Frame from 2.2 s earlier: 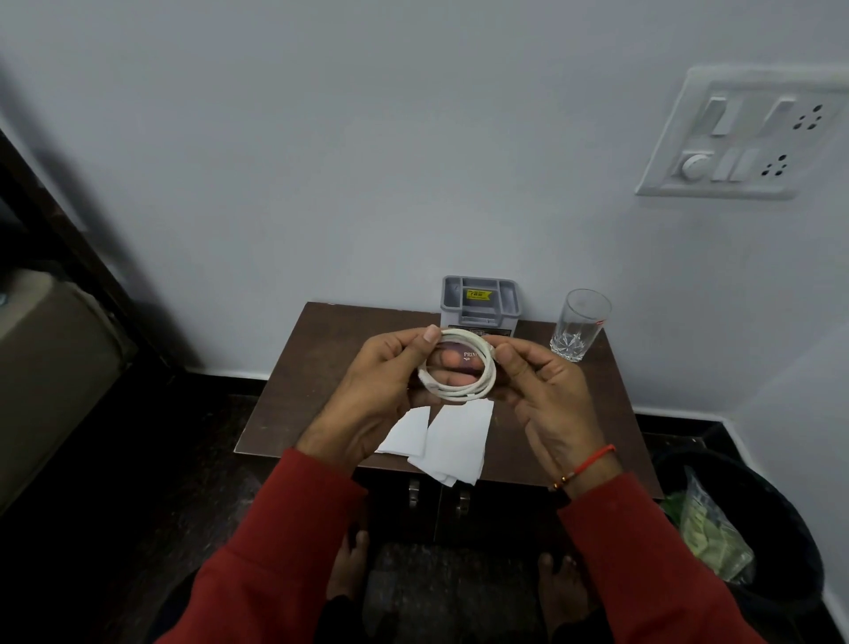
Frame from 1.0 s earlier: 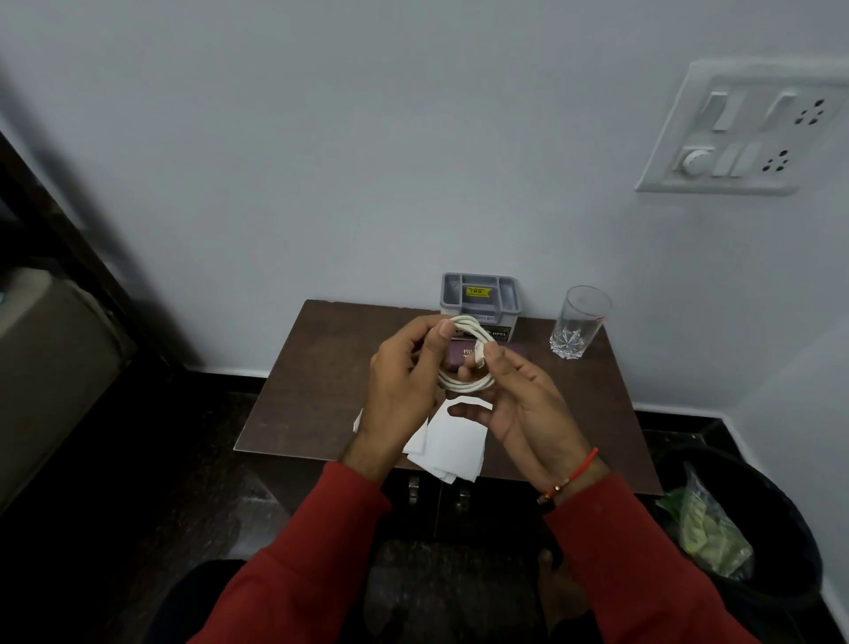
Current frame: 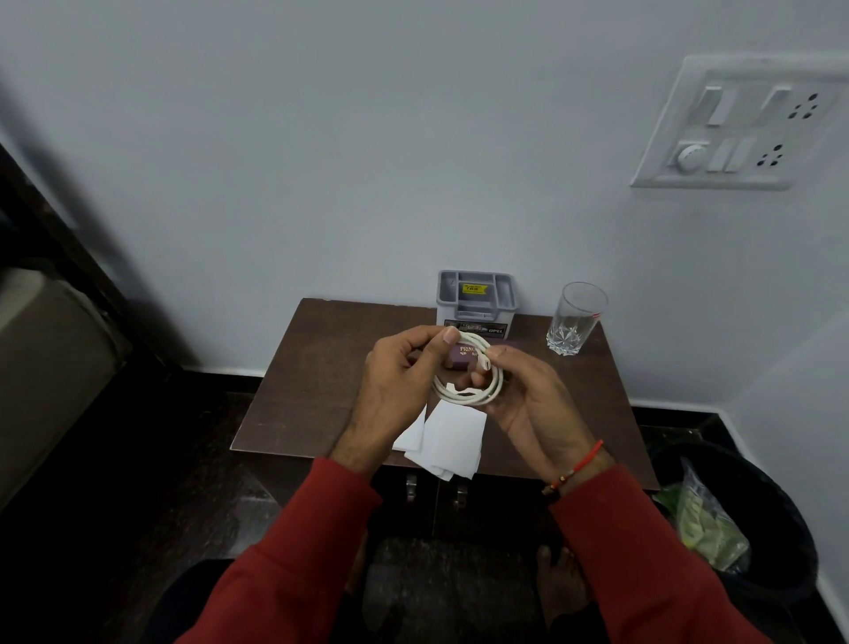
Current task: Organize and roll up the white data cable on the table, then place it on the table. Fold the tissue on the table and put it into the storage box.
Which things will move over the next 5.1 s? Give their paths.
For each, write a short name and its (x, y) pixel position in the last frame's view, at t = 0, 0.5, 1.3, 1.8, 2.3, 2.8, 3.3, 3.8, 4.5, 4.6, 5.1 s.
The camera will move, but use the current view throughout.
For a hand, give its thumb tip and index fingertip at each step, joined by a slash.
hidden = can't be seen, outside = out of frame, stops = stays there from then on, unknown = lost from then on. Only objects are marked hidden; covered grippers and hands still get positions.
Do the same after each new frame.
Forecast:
white coiled data cable: (467, 369) (459, 366) (471, 389) (461, 382) (456, 362) (449, 357) (419, 318) (383, 317) stops
white folded tissue: (454, 438) (454, 438) (454, 438) (454, 438) (454, 438) (454, 438) (454, 438) (454, 438) (447, 433) (446, 437) (439, 428)
white folded tissue: (411, 434) (411, 434) (411, 434) (411, 434) (411, 434) (411, 434) (411, 434) (411, 434) (386, 396) (390, 390) (402, 385)
left hand: (448, 330)/(463, 334) (440, 335)/(453, 348) (454, 349)/(460, 374) (431, 320)/(452, 353) (426, 345)/(446, 326) (421, 342)/(432, 329) (352, 326)/(353, 316) (343, 332)/(349, 325) (407, 393)/(400, 378) (417, 413)/(403, 383) (379, 408)/(393, 384)
right hand: (484, 352)/(468, 360) (476, 352)/(462, 359) (484, 365)/(468, 371) (464, 370)/(450, 356) (473, 361)/(475, 338) (466, 367)/(469, 335) (431, 324)/(437, 306) (394, 320)/(387, 315) (425, 435)/(434, 394) (426, 477)/(434, 404) (434, 476)/(438, 423)

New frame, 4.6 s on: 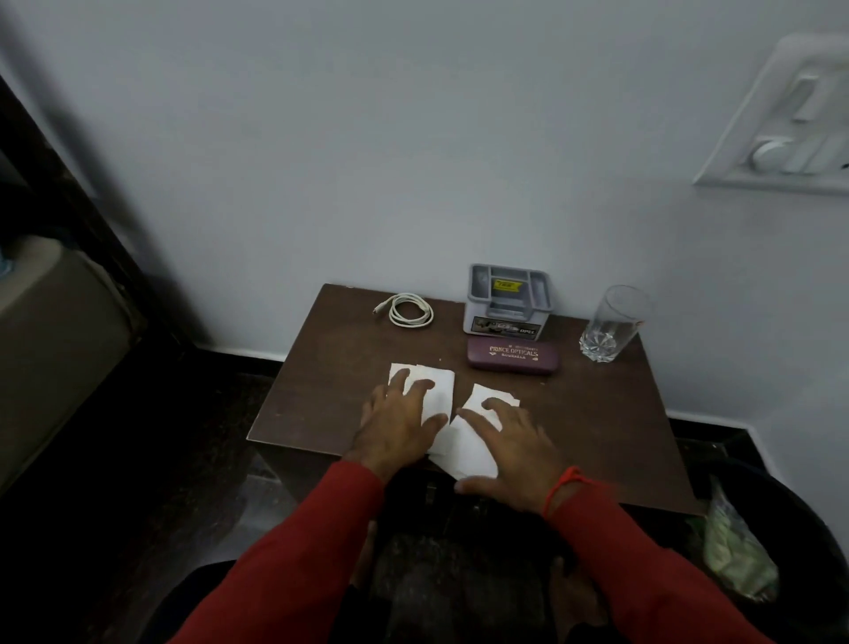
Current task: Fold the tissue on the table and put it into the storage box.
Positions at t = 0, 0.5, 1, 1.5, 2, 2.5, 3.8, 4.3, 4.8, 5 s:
white folded tissue: (471, 441) (465, 431) (468, 425) (501, 378) (504, 387) (512, 394) (582, 240) (555, 249) (553, 258) (539, 247)
white folded tissue: hidden hidden hidden (474, 437) (476, 365) (481, 361) (475, 339) (483, 342) (491, 336) (485, 330)
white folded tissue: (427, 396) (425, 392) (421, 371) (428, 362) (453, 360) (457, 346) (444, 316) (452, 319) (457, 314) (453, 308)
left hand: (444, 415)/(429, 381) (403, 407)/(418, 382) (409, 350)/(433, 363) (444, 359)/(441, 358) (492, 396)/(477, 370) (495, 398)/(480, 358) (477, 335)/(472, 322) (475, 337)/(474, 325) (482, 333)/(481, 327) (485, 325)/(483, 323)
right hand: (453, 486)/(463, 407) (463, 485)/(465, 427) (473, 431)/(465, 431) (520, 358)/(512, 337) (526, 356)/(529, 340) (518, 370)/(521, 350) (594, 243)/(601, 238) (561, 260)/(573, 246) (553, 265)/(574, 256) (510, 306)/(508, 295)

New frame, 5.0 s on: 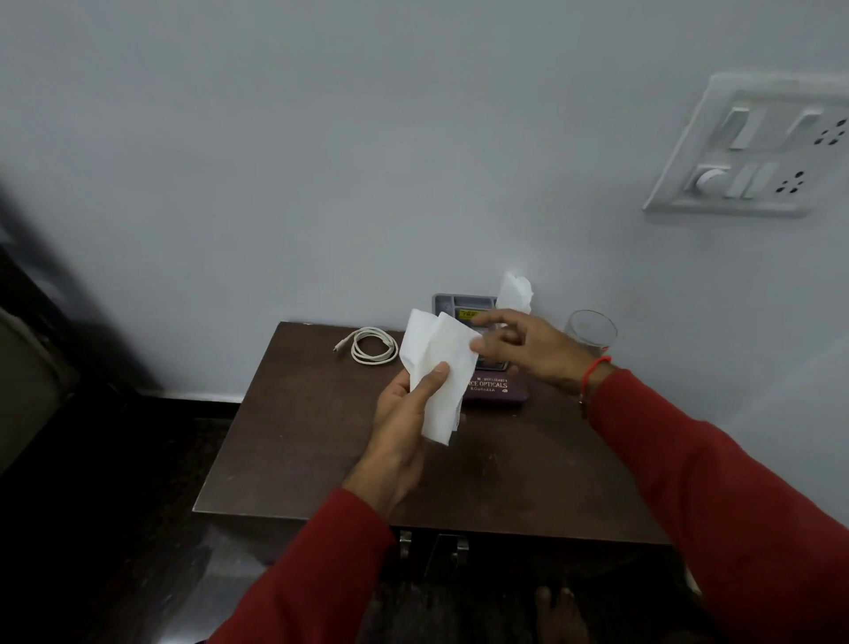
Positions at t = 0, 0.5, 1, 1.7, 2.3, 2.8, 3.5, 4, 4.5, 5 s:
white folded tissue: (450, 369) (467, 361) (485, 270) (471, 275) (483, 282) (472, 293) hidden hidden hidden (473, 286)
white folded tissue: (418, 341) (420, 352) (417, 378) (420, 380) (424, 382) (430, 380) (463, 317) (453, 297) (444, 304) (451, 305)
left hand: (449, 367)/(448, 363) (427, 359)/(436, 359) (418, 366)/(426, 372) (419, 368)/(429, 372) (424, 369)/(434, 375) (430, 371)/(437, 373) (446, 381)/(445, 372) (439, 377)/(440, 371) stops
right hand: (473, 345)/(471, 332) (486, 325)/(480, 316) (506, 253)/(501, 244) (487, 257)/(482, 252) (514, 264)/(496, 259) (480, 289)/(479, 275) (476, 281)/(464, 285) (470, 269)/(457, 275) (459, 288)/(445, 295) (507, 290)/(475, 272)

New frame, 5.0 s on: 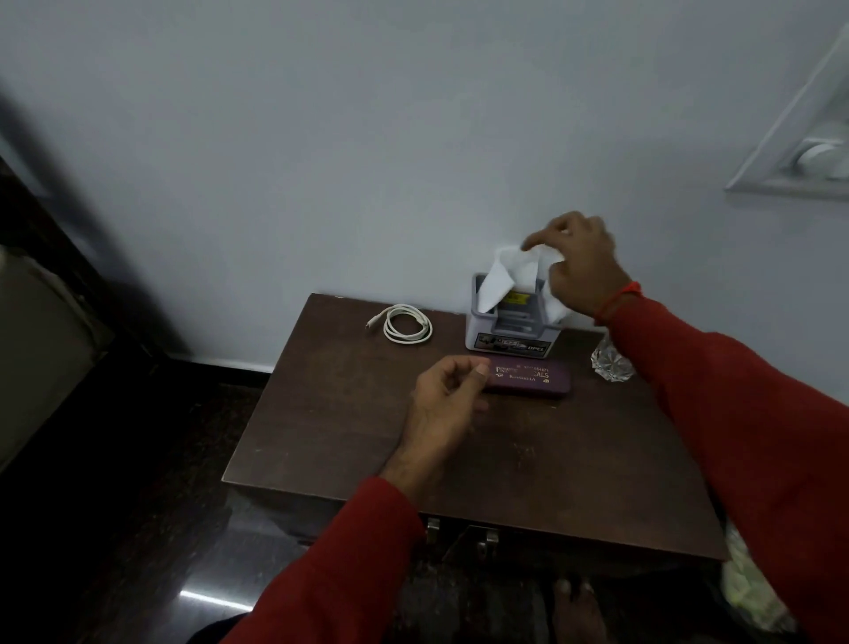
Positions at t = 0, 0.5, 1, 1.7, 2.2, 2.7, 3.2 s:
clear drinking glass: (613, 357) (652, 345) (637, 329) (630, 326) stops
maroon eyeglass case: (523, 374) (523, 374) (523, 374) (519, 381) (508, 386) (504, 372) (504, 373)
left hand: (482, 362)/(489, 360) (505, 376)/(509, 372) (515, 384)/(517, 382) (496, 343)/(494, 306) (489, 349)/(476, 312) (499, 386)/(475, 307) (480, 372)/(455, 311)
right hand: (562, 273)/(526, 251) (625, 333)/(657, 299) (612, 313)/(650, 292) (535, 334)/(558, 299) (523, 354)/(546, 309) (522, 374)/(551, 313) (522, 374)/(561, 311)

